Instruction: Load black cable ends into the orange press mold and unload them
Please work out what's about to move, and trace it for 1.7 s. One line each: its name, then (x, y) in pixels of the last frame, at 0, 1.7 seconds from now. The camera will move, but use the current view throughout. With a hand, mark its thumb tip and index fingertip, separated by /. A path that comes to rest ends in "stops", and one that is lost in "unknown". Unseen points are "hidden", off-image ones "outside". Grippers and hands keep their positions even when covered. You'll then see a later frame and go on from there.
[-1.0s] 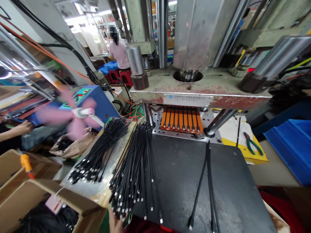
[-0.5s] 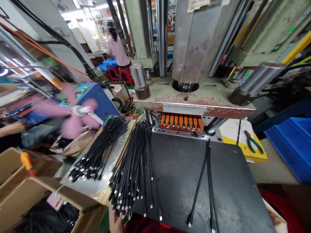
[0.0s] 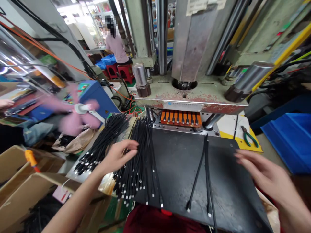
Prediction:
left hand: (133, 152)/(135, 148) (138, 129)/(134, 132)

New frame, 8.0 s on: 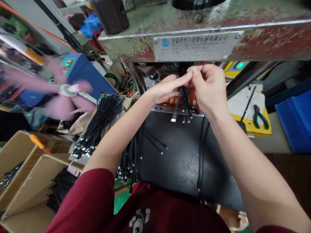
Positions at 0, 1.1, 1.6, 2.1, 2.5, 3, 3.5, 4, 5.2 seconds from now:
small bunch of black cables: (185, 97) (64, 120) (93, 129) hidden hidden hidden hidden hidden hidden
pair of black cables: (155, 140) (155, 140) (139, 134) (152, 87) (164, 88) (170, 86) (165, 87) stops
left hand: (191, 75)/(191, 84) (78, 122)/(84, 112) (104, 122)/(93, 116) (128, 109)/(128, 103) (162, 102)/(166, 102) (171, 93)/(172, 83) (159, 90)/(160, 84) (145, 107)/(139, 105) unknown
right hand: (197, 63)/(188, 70) (218, 153)/(217, 149) (147, 133)/(147, 135) (158, 94)/(160, 96) (167, 77)/(167, 82) (176, 76)/(175, 77) (206, 96)/(208, 97) (206, 128)/(206, 131) (169, 111)/(170, 115)

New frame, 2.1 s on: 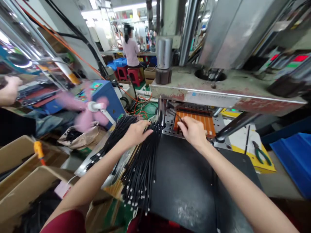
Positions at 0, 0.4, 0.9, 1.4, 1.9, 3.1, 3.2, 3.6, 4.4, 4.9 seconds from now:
pair of black cables: (179, 118) (183, 119) (187, 118) (182, 118) stops
pair of black cables: hidden hidden hidden hidden hidden (204, 122) (207, 117) (194, 119) (192, 125) (192, 120)
single black cable: (216, 191) (216, 191) (216, 191) (216, 191) (216, 191) (216, 191) (216, 191) (216, 191) (216, 191) (242, 197)
left hand: (151, 130)/(150, 126) (180, 129)/(183, 130) (188, 123)/(187, 116) (178, 120)/(177, 115) (161, 131)/(155, 129) (233, 89)/(224, 95) (242, 97)/(234, 97) (186, 141)/(194, 133) (200, 120)/(198, 116) (195, 157)/(193, 157)
right hand: (179, 123)/(180, 125) (184, 111)/(183, 114) (190, 112)/(188, 112) (215, 130)/(215, 131) (215, 157)/(215, 161) (190, 138)/(189, 141) (190, 128)/(191, 132) (191, 118)/(190, 120) (206, 126)/(205, 126) (245, 170)/(254, 174)

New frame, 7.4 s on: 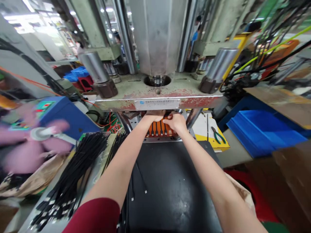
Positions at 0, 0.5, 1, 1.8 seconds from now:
large bundle of black cables: (117, 175) (117, 175) (117, 175) (121, 189)
single black cable: (165, 127) (158, 127) stops
left hand: (166, 111)/(164, 109) (166, 110)/(165, 108) (120, 148)/(125, 146) (131, 176)/(122, 174)
right hand: (164, 122)/(168, 121) (163, 127)/(171, 125) (154, 140)/(155, 139) (119, 187)/(121, 183)

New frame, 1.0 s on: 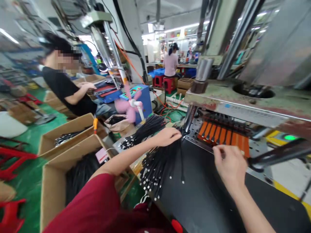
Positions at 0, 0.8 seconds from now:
left hand: (182, 136)/(182, 137) (178, 162)/(169, 156)
right hand: (215, 147)/(214, 147) (169, 162)/(171, 161)

